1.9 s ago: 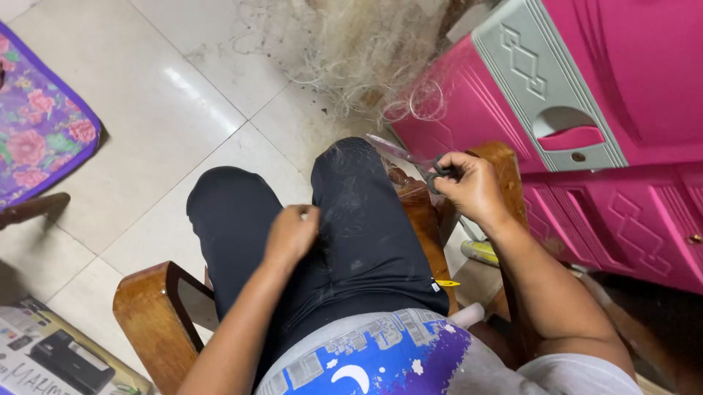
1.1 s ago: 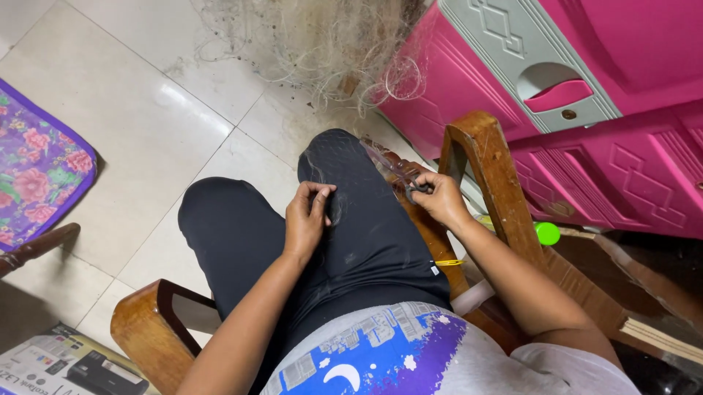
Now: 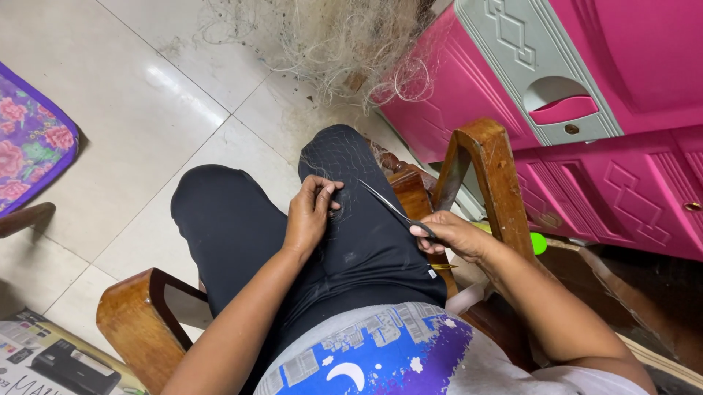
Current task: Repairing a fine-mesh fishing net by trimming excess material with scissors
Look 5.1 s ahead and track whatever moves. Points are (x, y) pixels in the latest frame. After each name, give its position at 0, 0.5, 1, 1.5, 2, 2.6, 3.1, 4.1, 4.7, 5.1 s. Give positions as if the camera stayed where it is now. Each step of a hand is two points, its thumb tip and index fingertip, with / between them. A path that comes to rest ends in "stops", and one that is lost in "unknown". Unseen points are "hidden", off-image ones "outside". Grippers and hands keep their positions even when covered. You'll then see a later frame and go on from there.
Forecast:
black-handled scissors: (401, 215) (398, 208) (398, 207) (395, 198) (392, 191) (391, 184) (392, 184) (387, 180) (377, 176) (377, 173)
right hand: (413, 230)/(426, 247) (408, 221)/(423, 234) (410, 222)/(428, 229) (406, 212)/(422, 227) (404, 204)/(421, 216) (408, 198)/(423, 209) (411, 199)/(425, 208) (409, 191)/(423, 196) (393, 189)/(410, 193) (391, 185)/(411, 190)

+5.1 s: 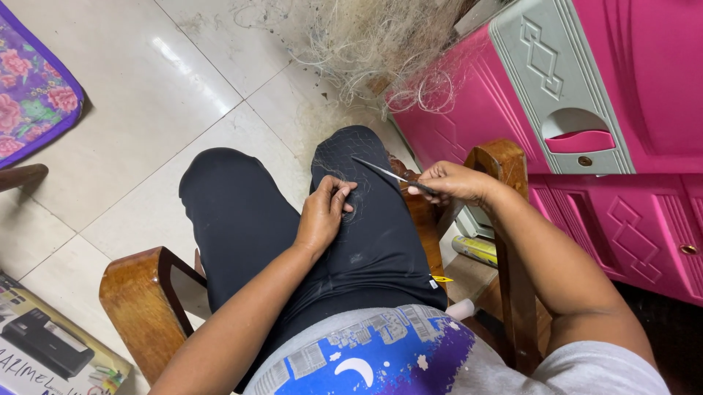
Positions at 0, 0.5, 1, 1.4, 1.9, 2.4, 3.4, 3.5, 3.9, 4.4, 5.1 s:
black-handled scissors: (397, 178) (392, 173) (391, 172) (385, 169) (385, 170) (385, 169) (376, 159) (373, 160) (366, 159) stops
right hand: (409, 192)/(428, 199) (407, 182)/(423, 193) (405, 181)/(422, 189) (400, 177)/(418, 190) (398, 181)/(415, 193) (398, 171)/(416, 180) (383, 166)/(408, 172) (380, 166)/(404, 173) (370, 167)/(396, 171) stops

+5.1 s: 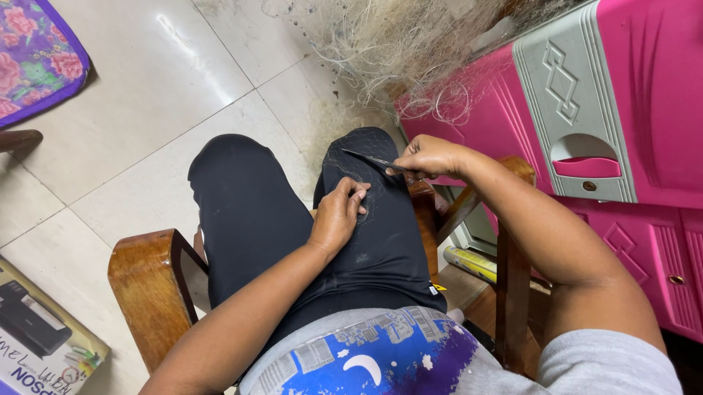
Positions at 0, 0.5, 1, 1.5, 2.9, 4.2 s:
black-handled scissors: (383, 163) (387, 163) (383, 154) (381, 155) (435, 193) (428, 249)
fine-mesh fishing net: (357, 173) (357, 173) (355, 173) (355, 173) (395, 183) (378, 184)
left hand: (364, 191)/(366, 193) (364, 190)/(367, 194) (365, 191)/(366, 194) (364, 191)/(365, 194) (398, 255)/(394, 250) (376, 212)/(373, 216)
right hand: (392, 169)/(410, 177) (393, 169)/(416, 178) (385, 161)/(412, 163) (384, 163)/(407, 164) (435, 216)/(436, 218) (439, 278)/(448, 291)

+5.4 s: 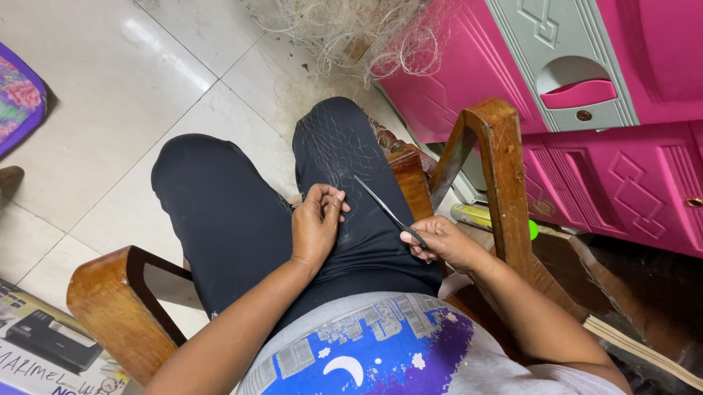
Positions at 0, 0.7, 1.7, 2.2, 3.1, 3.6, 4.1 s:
black-handled scissors: (393, 216) (392, 214) (390, 203) (387, 199) (381, 193) (377, 192) (377, 188)
right hand: (402, 236)/(415, 251) (400, 234)/(417, 247) (404, 223)/(423, 230) (397, 215)/(415, 227) (391, 210)/(408, 222) stops

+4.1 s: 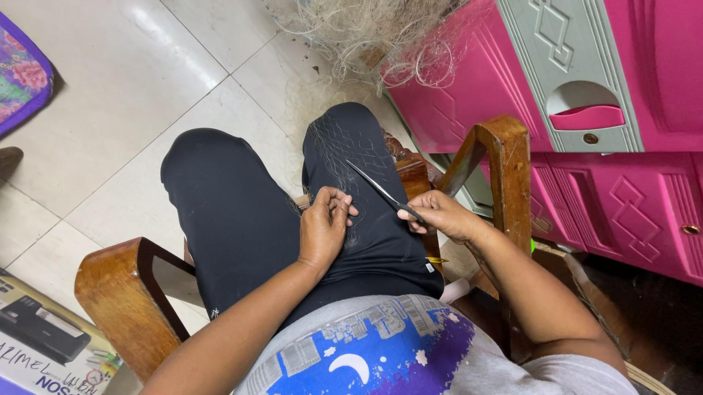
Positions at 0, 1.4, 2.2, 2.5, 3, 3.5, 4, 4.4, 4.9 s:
black-handled scissors: (388, 195) (373, 182) (371, 178) (365, 175) (365, 175) (370, 176) (362, 106) (422, 150) (432, 188)
fine-mesh fishing net: (338, 162) (336, 162) (334, 162) (333, 162) (332, 163) (331, 164) (328, 162) (345, 150) (359, 158)
left hand: (347, 197)/(347, 201) (347, 197)/(346, 201) (346, 197)/(345, 202) (345, 196)/(345, 202) (345, 196)/(345, 202) (345, 197)/(345, 202) (349, 198)/(347, 201) (365, 211)/(359, 212) (378, 240)/(374, 236)
right hand: (397, 215)/(413, 228) (381, 199)/(397, 214) (379, 193)/(396, 208) (373, 190)/(391, 204) (370, 191)/(387, 203) (379, 191)/(398, 201) (364, 132)/(373, 143) (419, 174)/(422, 185) (427, 201)/(427, 214)

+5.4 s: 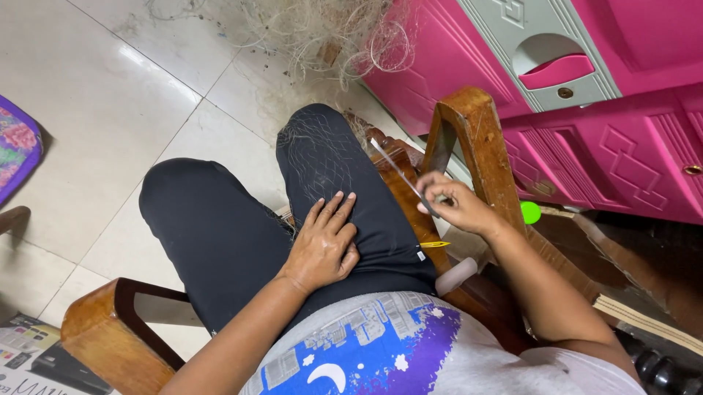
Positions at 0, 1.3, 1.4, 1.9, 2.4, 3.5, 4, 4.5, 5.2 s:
black-handled scissors: (405, 180) (393, 194) (391, 192) (382, 191) (382, 187) (374, 186) (373, 185) stops
right hand: (420, 208)/(430, 212) (410, 213)/(424, 220) (408, 214)/(422, 221) (397, 210)/(412, 220) (396, 205)/(411, 214) (393, 204)/(408, 210) (392, 202)/(410, 208) (393, 202)/(411, 208) (386, 199)/(402, 208)

